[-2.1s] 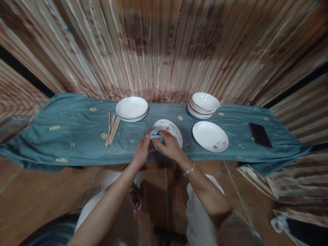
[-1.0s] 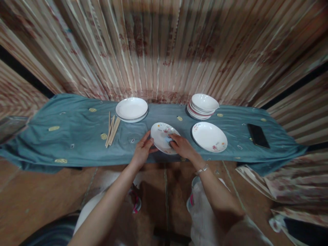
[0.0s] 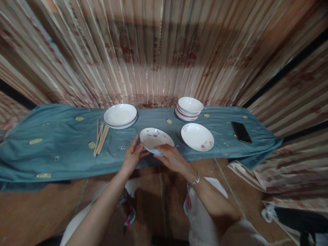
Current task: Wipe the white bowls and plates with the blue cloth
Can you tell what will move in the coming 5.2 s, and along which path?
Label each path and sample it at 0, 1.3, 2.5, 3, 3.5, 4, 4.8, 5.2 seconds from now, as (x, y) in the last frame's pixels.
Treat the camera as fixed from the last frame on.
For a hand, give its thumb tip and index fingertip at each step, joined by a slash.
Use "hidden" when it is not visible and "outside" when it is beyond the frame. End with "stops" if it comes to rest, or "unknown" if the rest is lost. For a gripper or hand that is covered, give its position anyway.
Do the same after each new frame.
white floral plate: (157, 141) (158, 142) (158, 142) (158, 141) (159, 141) (163, 138) (158, 131) (154, 135)
blue cloth: (158, 152) (152, 135) (159, 154) (155, 157) (162, 155) (175, 143) (146, 133) (151, 127)
left hand: (145, 143)/(139, 135) (148, 147)/(143, 136) (148, 145)/(143, 135) (148, 145)/(143, 135) (145, 147)/(140, 136) (162, 145)/(159, 146) (141, 134)/(145, 134) (139, 134)/(142, 130)
right hand: (154, 156)/(153, 153) (152, 141)/(150, 130) (158, 159)/(155, 154) (155, 162)/(148, 153) (164, 156)/(154, 153) (172, 145)/(167, 136) (141, 145)/(140, 130) (148, 135)/(142, 124)

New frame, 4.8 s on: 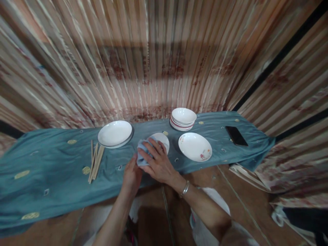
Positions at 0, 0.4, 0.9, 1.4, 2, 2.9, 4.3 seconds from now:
white floral plate: (155, 148) (152, 152) (149, 153) (148, 153) (146, 152) (142, 153) (147, 150)
blue cloth: (143, 153) (148, 146) (157, 142) (162, 143) (162, 148) (158, 151) (143, 163)
left hand: (138, 153)/(142, 153) (136, 153)/(139, 149) (135, 153)/(139, 152) (132, 154)/(136, 150) (130, 154)/(134, 148) (129, 154)/(132, 150) (131, 151)/(144, 150)
right hand: (139, 166)/(137, 150) (145, 155)/(138, 144) (160, 148)/(156, 135) (164, 146)/(163, 137) (164, 147)/(163, 141) (158, 155)/(159, 146) (145, 172)/(139, 159)

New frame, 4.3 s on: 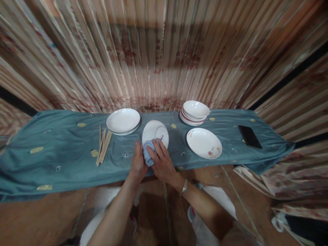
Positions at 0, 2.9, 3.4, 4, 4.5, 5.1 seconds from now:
white floral plate: (155, 139) (163, 141) (159, 140) (151, 143) (152, 142) (154, 139)
blue cloth: (150, 152) (176, 132) (174, 131) (167, 136) (150, 151) (148, 147)
left hand: (139, 139)/(151, 139) (152, 146)/(156, 147) (147, 140)/(155, 139) (137, 143)/(142, 136) (135, 143)/(144, 137) (137, 141)/(150, 138)
right hand: (152, 161)/(147, 147) (176, 130)/(169, 131) (173, 131)/(168, 134) (168, 138)/(164, 136) (153, 165)/(153, 149) (149, 163)/(146, 148)

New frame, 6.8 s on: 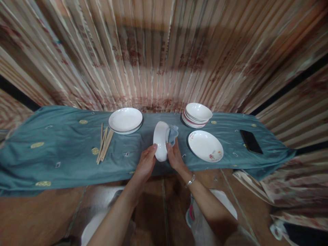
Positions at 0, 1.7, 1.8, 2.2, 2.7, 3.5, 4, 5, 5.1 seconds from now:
blue cloth: (173, 135) (175, 132) (176, 131) (177, 134) (175, 142) (171, 152) (162, 151) (166, 138) (167, 136)
left hand: (159, 144)/(164, 144) (160, 146)/(165, 146) (160, 146)/(165, 146) (161, 146)/(165, 147) (159, 143)/(162, 144) (148, 139)/(153, 137) (149, 140)/(155, 139) (159, 145)/(163, 145) (160, 145)/(164, 145)
right hand: (169, 143)/(168, 132) (167, 145)/(169, 130) (169, 142)/(171, 128) (174, 138)/(173, 129) (173, 142)/(171, 135) (164, 163)/(169, 146) (154, 166)/(163, 146) (159, 152)/(167, 133) (161, 151)/(167, 132)

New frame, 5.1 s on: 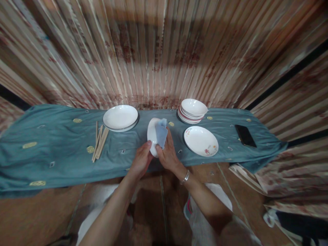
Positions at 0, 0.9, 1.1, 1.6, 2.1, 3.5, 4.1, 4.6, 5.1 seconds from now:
white floral plate: (155, 137) (160, 139) (160, 139) (158, 138) (158, 137) (158, 137) (159, 137) (161, 137) (167, 138)
blue cloth: (161, 133) (171, 128) (171, 129) (171, 135) (170, 143) (168, 137) (169, 139) (167, 147) (171, 150)
right hand: (156, 147)/(162, 129) (168, 133)/(167, 124) (168, 133)/(166, 126) (168, 135)/(167, 129) (167, 143)/(165, 135) (163, 145)/(163, 130) (168, 139)/(166, 130) (167, 147)/(166, 137) (168, 155)/(167, 143)

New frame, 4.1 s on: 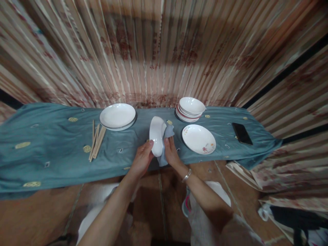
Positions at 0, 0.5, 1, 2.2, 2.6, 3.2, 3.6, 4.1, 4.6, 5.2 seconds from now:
white floral plate: (157, 136) (159, 136) (165, 136) (164, 142) (166, 144) (163, 143) stops
blue cloth: (167, 137) (165, 146) (169, 149) hidden (164, 171) (165, 175) (169, 169) (161, 143) (164, 145) (150, 151)
right hand: (166, 138)/(164, 129) (165, 146)/(164, 136) (166, 153)/(165, 141) (170, 150)/(163, 149) (171, 150)/(163, 149) (163, 152)/(157, 159) (169, 159)/(162, 158) (164, 139)/(163, 135) (168, 137)/(165, 137) (158, 159)/(150, 160)

